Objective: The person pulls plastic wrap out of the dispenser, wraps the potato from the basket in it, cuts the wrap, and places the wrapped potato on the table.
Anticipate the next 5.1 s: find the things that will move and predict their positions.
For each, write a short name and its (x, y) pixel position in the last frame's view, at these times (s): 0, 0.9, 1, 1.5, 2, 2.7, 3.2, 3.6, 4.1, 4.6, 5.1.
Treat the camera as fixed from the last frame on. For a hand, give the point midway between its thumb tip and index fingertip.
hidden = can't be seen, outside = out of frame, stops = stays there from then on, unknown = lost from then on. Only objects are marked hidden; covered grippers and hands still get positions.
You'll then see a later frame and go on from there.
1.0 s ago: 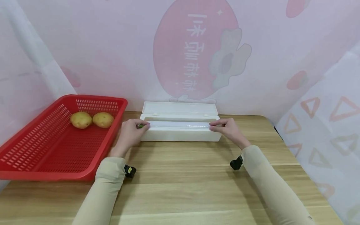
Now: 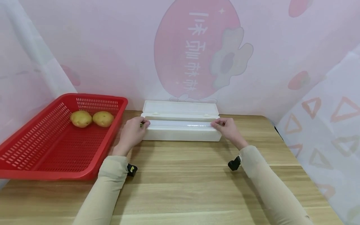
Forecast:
clear plastic wrap: (180, 125) (181, 125) (182, 125) (182, 125) (182, 125) (183, 125) (183, 122) (183, 119) (184, 115) (185, 109) (187, 102)
left hand: (143, 123) (146, 122) (146, 125) (146, 122) (145, 122) (145, 123) (145, 117) (143, 111) (141, 102) (141, 89) (139, 75)
right hand: (204, 124) (207, 121) (207, 122) (207, 123) (205, 128) (207, 125) (208, 120) (210, 115) (214, 107) (218, 96) (223, 84)

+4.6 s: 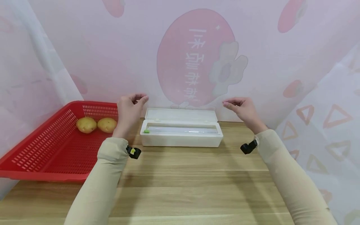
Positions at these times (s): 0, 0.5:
left hand: (142, 97) (140, 84)
right hand: (216, 104) (221, 92)

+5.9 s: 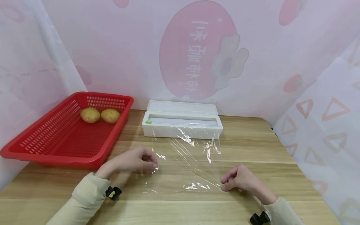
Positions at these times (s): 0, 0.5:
left hand: (149, 167) (152, 130)

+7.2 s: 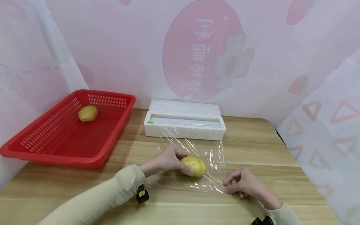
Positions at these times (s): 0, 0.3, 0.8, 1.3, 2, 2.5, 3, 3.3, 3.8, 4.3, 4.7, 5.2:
yellow potato: (193, 166) (192, 169) (190, 174) (189, 177) stops
left hand: (186, 164) (185, 167) (181, 173) (177, 171) (151, 193) (151, 193) (146, 195) (144, 192) (142, 186) (142, 186) (141, 182) (171, 183)
right hand: (218, 188) (218, 188) (218, 188) (218, 186) (220, 196) (219, 196) (222, 197) (223, 195) (222, 194) (222, 194) (224, 196) (225, 191)

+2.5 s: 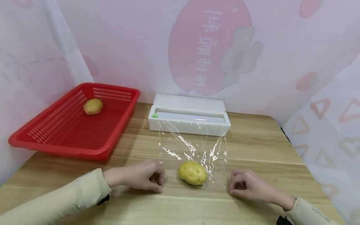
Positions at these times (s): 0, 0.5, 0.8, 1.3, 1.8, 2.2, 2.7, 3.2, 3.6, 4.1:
left hand: (154, 187) (150, 188) (147, 186) (146, 180) (146, 180) (145, 176) (175, 178) (184, 178) (187, 174) (189, 174)
right hand: (223, 192) (226, 193) (226, 191) (225, 190) (225, 191) (228, 192) (229, 187) (230, 185) (230, 183) (230, 181)

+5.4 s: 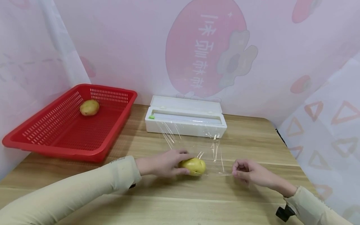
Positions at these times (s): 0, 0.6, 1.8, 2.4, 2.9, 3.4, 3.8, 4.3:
clear plastic wrap: (192, 150) (190, 146) (190, 142) (190, 141) (188, 139) (188, 137) stops
yellow potato: (192, 166) (192, 162) (189, 155) (190, 153) (188, 150) (188, 148) (188, 148) (187, 146)
left hand: (186, 164) (185, 156) (182, 147) (181, 151) (178, 149) (176, 148) stops
right hand: (226, 173) (200, 173) (190, 152) (190, 150) (184, 151) (184, 149) (185, 148) (183, 146)

